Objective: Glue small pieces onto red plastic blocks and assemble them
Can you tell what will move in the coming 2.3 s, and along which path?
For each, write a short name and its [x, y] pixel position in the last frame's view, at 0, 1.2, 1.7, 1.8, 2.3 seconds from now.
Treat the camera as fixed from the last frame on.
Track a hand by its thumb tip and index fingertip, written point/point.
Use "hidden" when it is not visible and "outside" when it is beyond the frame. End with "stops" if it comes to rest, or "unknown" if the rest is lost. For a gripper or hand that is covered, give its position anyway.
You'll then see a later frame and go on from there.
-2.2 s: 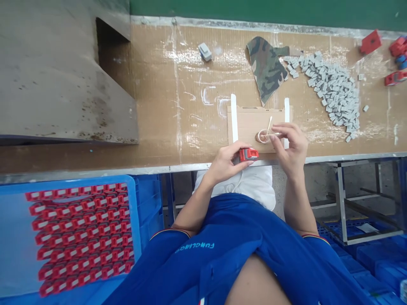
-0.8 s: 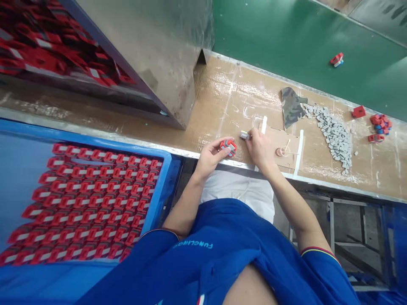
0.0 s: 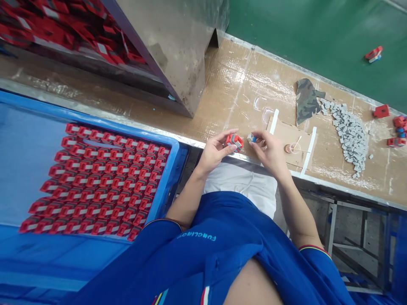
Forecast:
red plastic block with windows: [235, 141] [268, 150] [279, 160] [279, 161] [275, 159]
grey, yellow and blue top piece: [253, 139] [276, 145] [286, 149] [286, 149] [280, 148]
left hand: [240, 147]/[239, 131] [275, 153]/[269, 146] [279, 170]/[286, 142] [278, 170]/[286, 142] [269, 167]/[276, 143]
right hand: [251, 143]/[251, 138] [267, 155]/[280, 132] [278, 167]/[295, 146] [278, 167]/[295, 146] [273, 168]/[292, 144]

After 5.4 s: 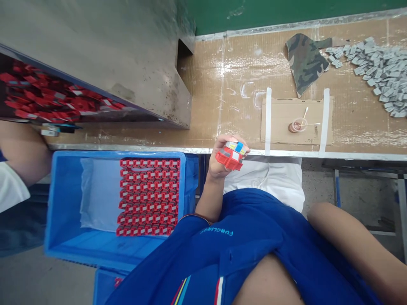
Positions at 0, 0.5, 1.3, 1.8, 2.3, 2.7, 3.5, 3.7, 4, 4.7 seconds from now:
red plastic block with windows: [229, 158] [232, 155] [265, 159] [270, 158] [277, 162] [279, 163] [271, 161] [272, 164] [268, 161] [269, 161]
grey, yellow and blue top piece: [235, 147] [238, 144] [264, 146] [272, 145] [280, 149] [281, 151] [273, 149] [278, 152] hidden hidden
left hand: [229, 169]/[234, 142] [235, 166]/[235, 140] [272, 168]/[274, 141] [272, 166]/[272, 140] [276, 168]/[280, 146] [277, 168]/[281, 146] [268, 168]/[269, 146] [267, 172]/[270, 147] [260, 166]/[276, 152] [270, 163]/[272, 155]

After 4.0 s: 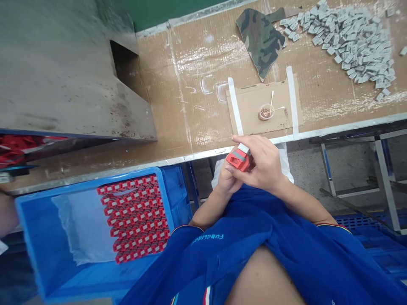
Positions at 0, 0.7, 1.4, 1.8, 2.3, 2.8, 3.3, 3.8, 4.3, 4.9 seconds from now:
red plastic block with windows: [239, 158] [239, 158] [252, 163] [257, 162] [255, 167] [251, 162] [242, 152] [241, 149] [236, 138] [231, 125]
grey, yellow and blue top piece: hidden hidden [248, 152] [250, 152] [242, 158] hidden hidden hidden hidden hidden
left hand: [233, 166]/[250, 146] [240, 160]/[246, 150] [247, 170]/[248, 146] [250, 170]/[249, 147] [245, 173]/[246, 153] [240, 169]/[243, 148] [233, 157]/[243, 141] [234, 158]/[244, 140] [218, 150]/[234, 117] [195, 102]/[232, 75]
right hand: [224, 168]/[229, 140] [225, 166]/[230, 142] [239, 179]/[235, 145] [241, 180]/[240, 144] [233, 188]/[231, 149] [224, 183]/[221, 148] [222, 168]/[223, 136] [217, 172]/[218, 132] [188, 170]/[176, 115] [218, 117]/[188, 30]

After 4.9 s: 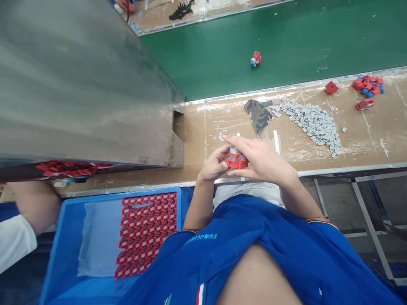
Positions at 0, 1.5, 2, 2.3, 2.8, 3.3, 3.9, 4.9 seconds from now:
red plastic block with windows: [236, 160] [250, 71] stops
red plastic block with windows: hidden hidden hidden hidden [166, 194] [238, 165] [242, 164] [248, 164]

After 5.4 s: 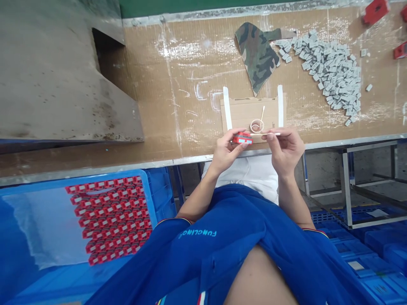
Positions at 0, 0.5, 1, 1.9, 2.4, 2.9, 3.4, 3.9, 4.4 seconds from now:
cotton swab: [265, 134] [256, 139] [267, 127] stops
small grey plastic piece: hidden hidden hidden hidden [298, 86] [260, 145] [248, 142] [245, 145] hidden
left hand: [248, 145]/[247, 131] [250, 146]/[248, 134] [245, 143]/[245, 132] [245, 144]/[247, 128] [245, 146]/[247, 129] [246, 153]/[250, 137] [245, 151]/[249, 137] [245, 152]/[249, 140] [248, 157]/[253, 139]
right hand: [268, 134]/[269, 134] [255, 139]/[254, 140] [269, 127]/[267, 127] [284, 65]/[284, 67] [296, 84]/[295, 80] [260, 146]/[257, 143] [248, 143]/[248, 146] [248, 147]/[245, 154] [250, 151]/[253, 155]

